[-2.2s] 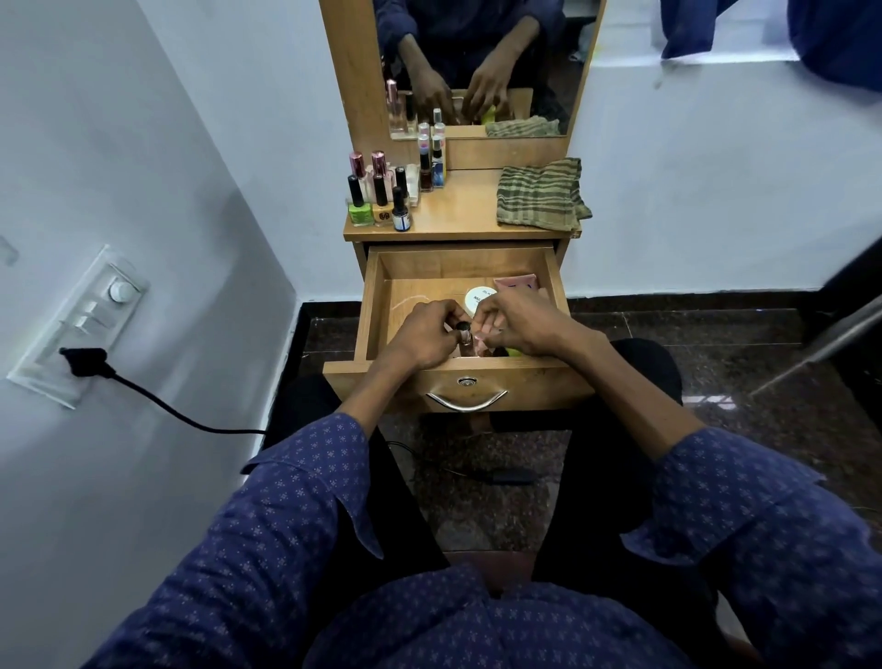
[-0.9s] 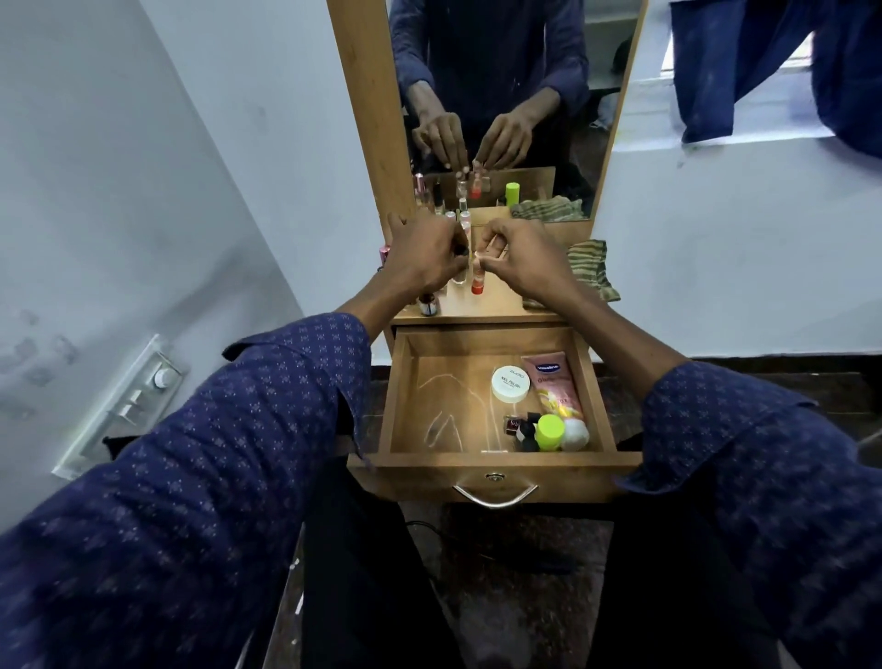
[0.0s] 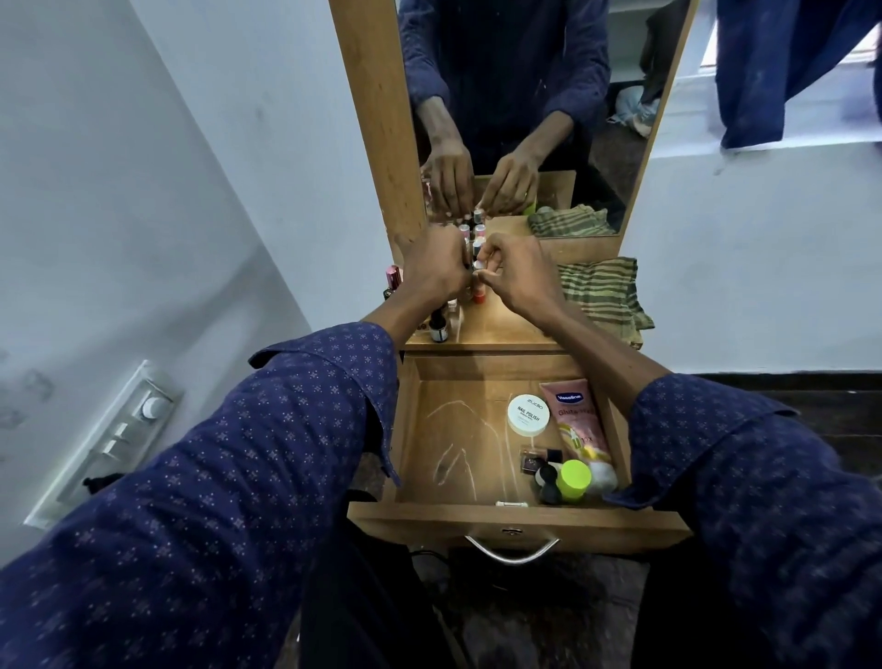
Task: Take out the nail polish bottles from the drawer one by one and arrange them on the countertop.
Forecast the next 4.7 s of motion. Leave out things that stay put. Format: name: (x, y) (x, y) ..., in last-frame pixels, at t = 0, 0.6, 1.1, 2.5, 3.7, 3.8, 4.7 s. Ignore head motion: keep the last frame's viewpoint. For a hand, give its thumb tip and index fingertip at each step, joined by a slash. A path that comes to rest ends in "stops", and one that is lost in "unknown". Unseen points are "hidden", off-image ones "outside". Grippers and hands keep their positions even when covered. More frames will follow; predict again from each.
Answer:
grey nail polish bottle with dark cap: (546, 476) (546, 476) (546, 476) (506, 441) (498, 436) (498, 434) (485, 312)
dark nail polish bottle with white cap: (531, 462) (531, 462) (531, 462) (527, 462) (518, 457) (515, 455) (504, 321)
left hand: (469, 276)/(463, 276) (474, 287)/(479, 287) (518, 448)/(530, 442) (513, 451)/(503, 435) (505, 443)/(495, 430) (504, 442)/(494, 427) (488, 319)/(485, 306)
right hand: (478, 276)/(482, 263) (494, 290)/(495, 268) (553, 424)/(546, 414) (540, 470)/(540, 448) (534, 466)/(541, 434) (528, 465)/(537, 433) (503, 321)/(515, 316)

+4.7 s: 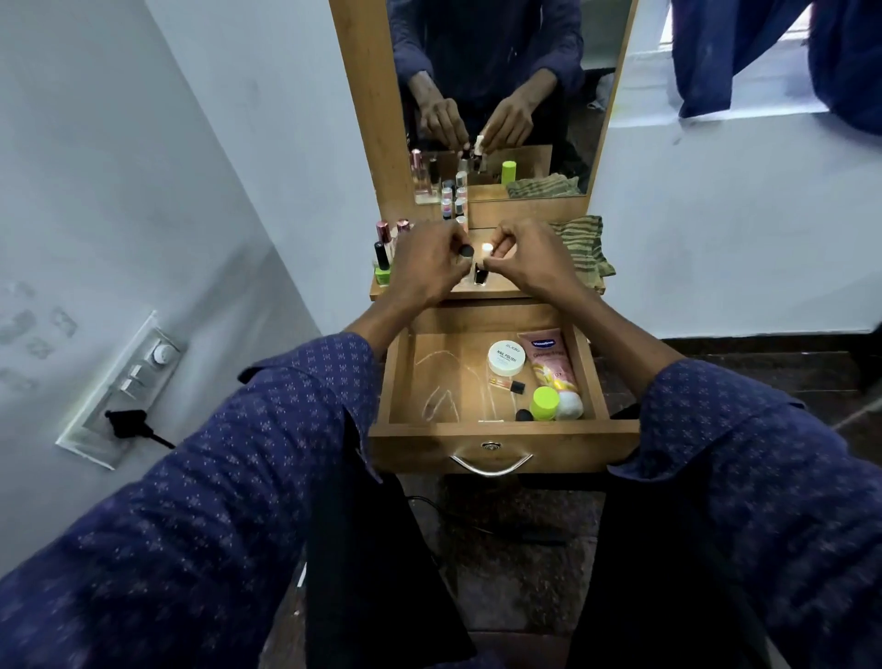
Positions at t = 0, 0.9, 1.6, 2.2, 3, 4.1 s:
grey nail polish bottle with dark cap: (466, 257) hidden hidden (448, 245) stops
dark nail polish bottle with white cap: (482, 265) (459, 250) stops
peach nail polish bottle with black cap: (507, 385) (507, 385) (507, 385) (510, 385) (496, 353) (438, 265)
left hand: (468, 263)/(466, 252) (442, 240)/(440, 239) (477, 272)/(476, 257) (493, 380)/(496, 369) (485, 362)/(493, 353) (463, 355)/(460, 344)
right hand: (482, 265)/(492, 260) (456, 246)/(465, 236) (481, 270)/(488, 262) (516, 354)/(520, 350) (504, 345)/(513, 344) (440, 265)/(441, 250)

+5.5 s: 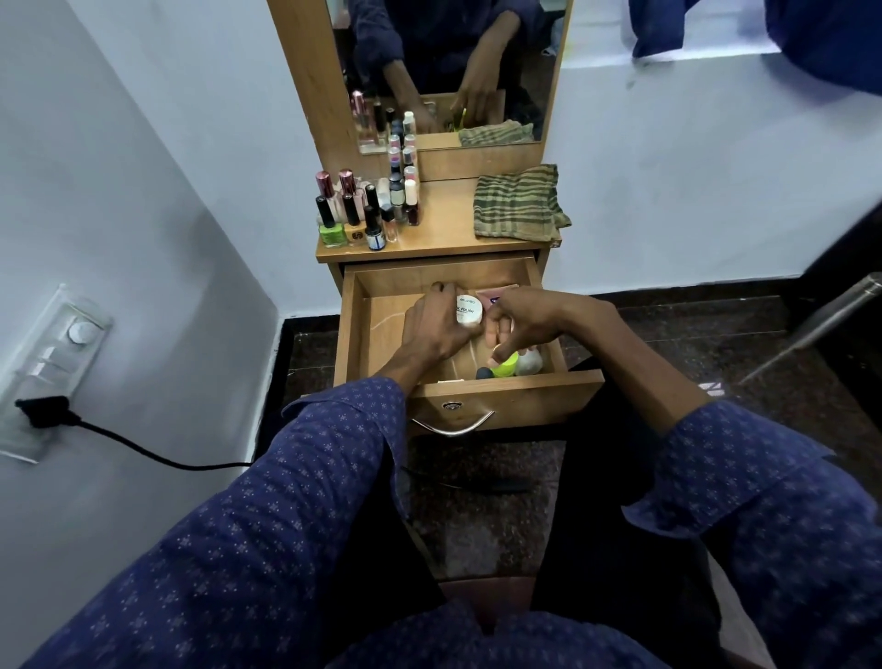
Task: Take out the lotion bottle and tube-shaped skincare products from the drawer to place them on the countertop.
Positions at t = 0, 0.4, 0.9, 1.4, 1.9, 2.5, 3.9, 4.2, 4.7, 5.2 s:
round white cream jar: (467, 310) (434, 257) (424, 243) (442, 222) (438, 187) (437, 181) (430, 189) stops
lime green bottle: (504, 364) (503, 358) (482, 266) (474, 187) (469, 168) stops
pink Vaseline lotion tube: (517, 338) (517, 338) (517, 338) (517, 338) (517, 338) (517, 338) (469, 329) (478, 331) (467, 316) (461, 243)
small glass bottle with wide dark cap: (484, 374) (484, 374) (484, 374) (484, 374) (484, 374) (484, 374) (470, 369) (472, 365) (468, 355) (427, 257)
left hand: (483, 325)/(458, 291) (452, 274)/(419, 244) (435, 254)/(413, 236) (428, 252)/(436, 230) (453, 223)/(443, 222) (465, 235)/(463, 211) (470, 367)/(475, 360) (462, 364)/(468, 358) (465, 359)/(465, 348) (429, 252)/(426, 240)
right hand: (495, 365)/(497, 348) (495, 370)/(491, 356) (480, 268)/(475, 244) (469, 187)/(474, 156) (461, 162)/(468, 137) (472, 183)/(482, 135) (495, 356)/(490, 360) (486, 357)/(493, 324) (481, 353)/(490, 312) (452, 278)/(477, 240)

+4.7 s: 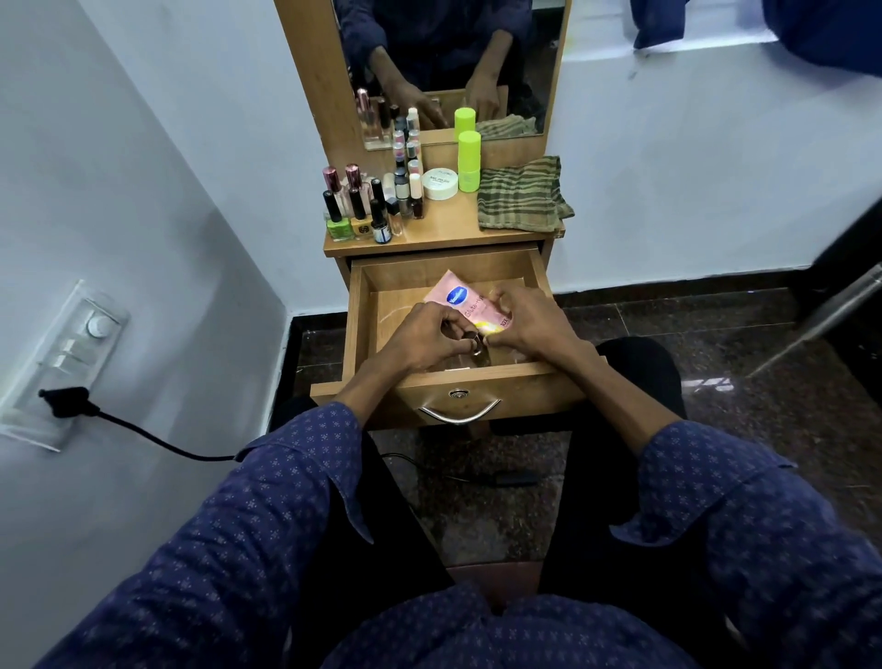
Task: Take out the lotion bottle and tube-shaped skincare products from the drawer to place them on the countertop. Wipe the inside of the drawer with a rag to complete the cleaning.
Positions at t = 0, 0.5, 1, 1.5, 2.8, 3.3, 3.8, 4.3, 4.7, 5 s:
pink Vaseline lotion tube: (473, 308) (465, 234) (453, 163) (441, 158) stops
small glass bottle with wide dark cap: (474, 345) (433, 249) (426, 227) (421, 206) (418, 215) stops
green striped rag: (522, 197) (522, 197) (522, 197) (522, 197) (522, 197) (514, 193) (520, 204) (478, 254) (459, 299) (424, 303)
left hand: (471, 349)/(471, 338) (434, 243)/(431, 232) (419, 200)/(416, 203) (420, 206)/(414, 189) (433, 327)/(431, 337) (452, 312)/(450, 296) (452, 311)/(444, 298) (402, 315)/(397, 290) (383, 322)/(362, 281) (377, 310)/(361, 280)
right hand: (487, 343)/(495, 303) (457, 268)/(481, 231) (440, 202)/(468, 157) (431, 195)/(456, 152) (454, 343)/(451, 355) (486, 227)/(499, 193) (513, 248)/(500, 207) (479, 281)/(462, 272) (434, 328)/(448, 304) (422, 323)/(412, 303)

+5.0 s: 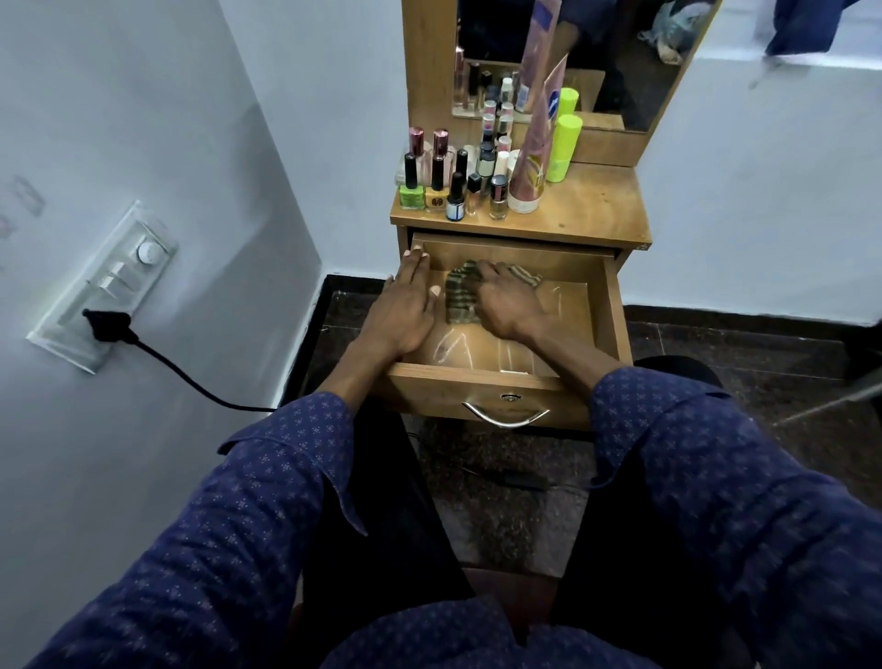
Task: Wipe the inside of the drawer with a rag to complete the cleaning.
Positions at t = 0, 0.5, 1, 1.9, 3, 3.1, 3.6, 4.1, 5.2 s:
green striped rag: (482, 291) (453, 348) (461, 289) (498, 359) (563, 369) (565, 370) (471, 361) (483, 362) (527, 364)
left hand: (435, 290)/(423, 255) (438, 289)/(430, 247) (439, 298)/(425, 254) (454, 307)/(426, 260) (449, 309)/(427, 263) (450, 308)/(427, 262) (449, 307)/(427, 261) (450, 301)/(425, 260) (415, 257)/(414, 259)
right hand: (476, 312)/(468, 288) (442, 363)/(448, 357) (474, 305)/(463, 284) (515, 379)/(500, 369) (535, 364)/(544, 356) (539, 366)/(556, 374) (482, 376)/(471, 389) (496, 370)/(489, 377) (492, 357)/(501, 364)

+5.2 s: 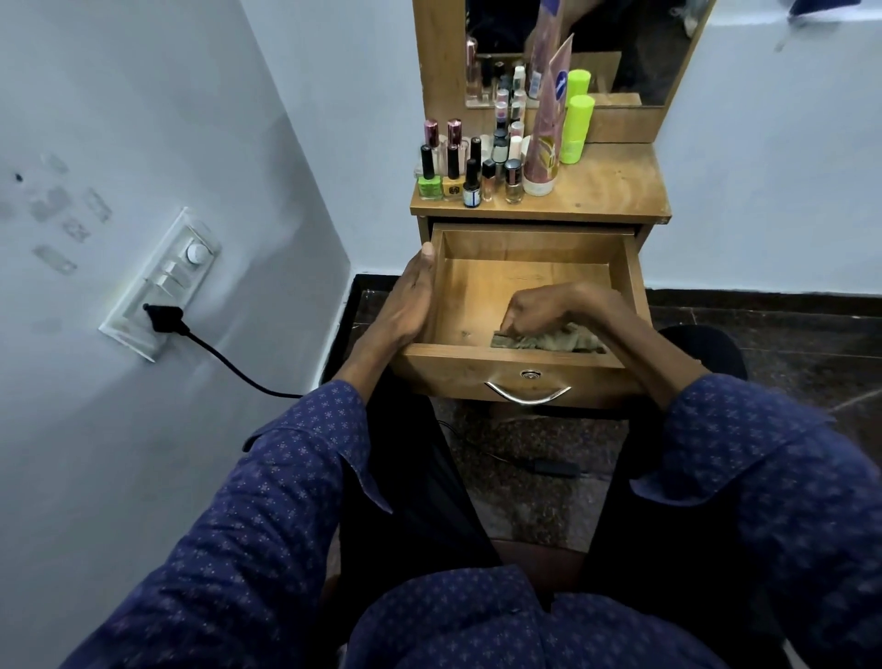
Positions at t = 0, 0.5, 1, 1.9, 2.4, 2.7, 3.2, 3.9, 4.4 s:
green striped rag: (547, 339) (462, 297) (441, 306) (440, 268) (454, 266) (455, 283) (455, 283) (452, 306) (454, 274)
left hand: (433, 239)/(434, 244) (418, 233)/(438, 247) (408, 233)/(450, 259) (429, 237)/(423, 236) (452, 265)/(433, 246) (447, 282)/(433, 247) (439, 279)/(432, 246) (430, 264)/(432, 249) (447, 253)/(439, 244)
right hand: (513, 335)/(521, 341) (462, 280)/(446, 278) (445, 303)/(432, 296) (451, 242)/(440, 258) (453, 259)/(444, 245) (452, 266)/(439, 273) (458, 262)/(442, 263) (450, 294)/(447, 295) (441, 255)/(438, 266)

